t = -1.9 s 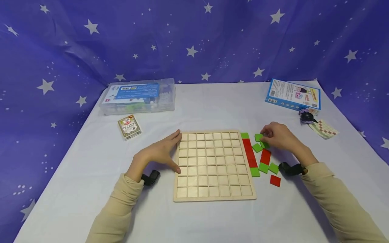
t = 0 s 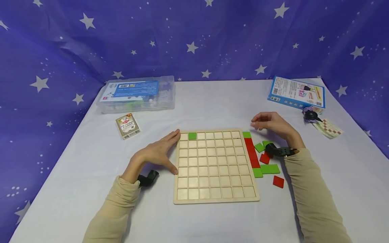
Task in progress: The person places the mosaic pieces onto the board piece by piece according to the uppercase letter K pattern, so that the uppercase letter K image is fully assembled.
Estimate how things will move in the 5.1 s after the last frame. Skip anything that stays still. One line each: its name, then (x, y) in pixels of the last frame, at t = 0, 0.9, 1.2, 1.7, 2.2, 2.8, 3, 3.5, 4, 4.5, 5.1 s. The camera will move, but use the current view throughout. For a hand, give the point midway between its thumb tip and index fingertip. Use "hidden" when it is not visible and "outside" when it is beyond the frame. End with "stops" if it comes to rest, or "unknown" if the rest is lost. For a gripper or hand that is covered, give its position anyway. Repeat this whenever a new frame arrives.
green square tile: (247, 135) (257, 110) (239, 101) (191, 136) (191, 143) stops
green square tile: (267, 143) (267, 143) (267, 143) (267, 143) (267, 143) (267, 143) (267, 143) (269, 146) (274, 142) (277, 135) (250, 127)
right hand: (251, 125) (257, 105) (239, 99) (190, 133) (192, 143) (221, 131) (256, 130) (267, 140) (274, 143) (279, 134) (252, 126)

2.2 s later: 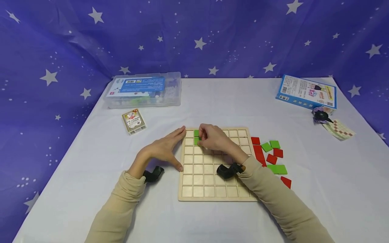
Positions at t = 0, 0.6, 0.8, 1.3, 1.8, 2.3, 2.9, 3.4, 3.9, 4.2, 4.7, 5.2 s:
green square tile: (275, 144) (275, 144) (275, 144) (277, 147) (282, 142) (285, 135) (257, 127) (206, 139) (198, 149) stops
right hand: (198, 141) (228, 130) (264, 129) (275, 140) (282, 143) (287, 134) (260, 125) (207, 138) (199, 149) (195, 146) (231, 137) (276, 150)

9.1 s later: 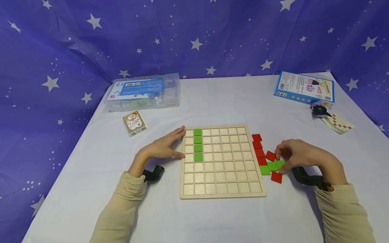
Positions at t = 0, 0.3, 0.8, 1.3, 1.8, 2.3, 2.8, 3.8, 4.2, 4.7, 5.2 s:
green square tile: (280, 165) (282, 158) (272, 142) (262, 141) (254, 141) (213, 154) (198, 168) stops
right hand: (277, 166) (279, 161) (274, 143) (264, 139) (256, 139) (216, 153) (198, 167) (201, 166) (200, 170) (257, 164) (273, 174)

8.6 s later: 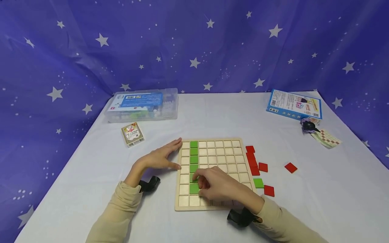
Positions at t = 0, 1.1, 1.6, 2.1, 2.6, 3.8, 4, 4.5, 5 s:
green square tile: (258, 183) (257, 181) (258, 181) (258, 181) (260, 183) (194, 193) (193, 199) (194, 198) (194, 201)
right hand: (196, 189) (258, 184) (257, 182) (257, 183) (258, 185) (195, 192) (195, 198) (192, 205) (192, 207)

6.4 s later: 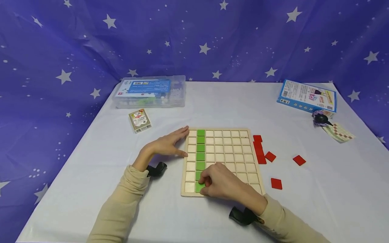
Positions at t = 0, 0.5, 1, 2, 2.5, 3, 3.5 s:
red square tile: (257, 138) (257, 138) (262, 139) (268, 142) (261, 128) (217, 143) (211, 155)

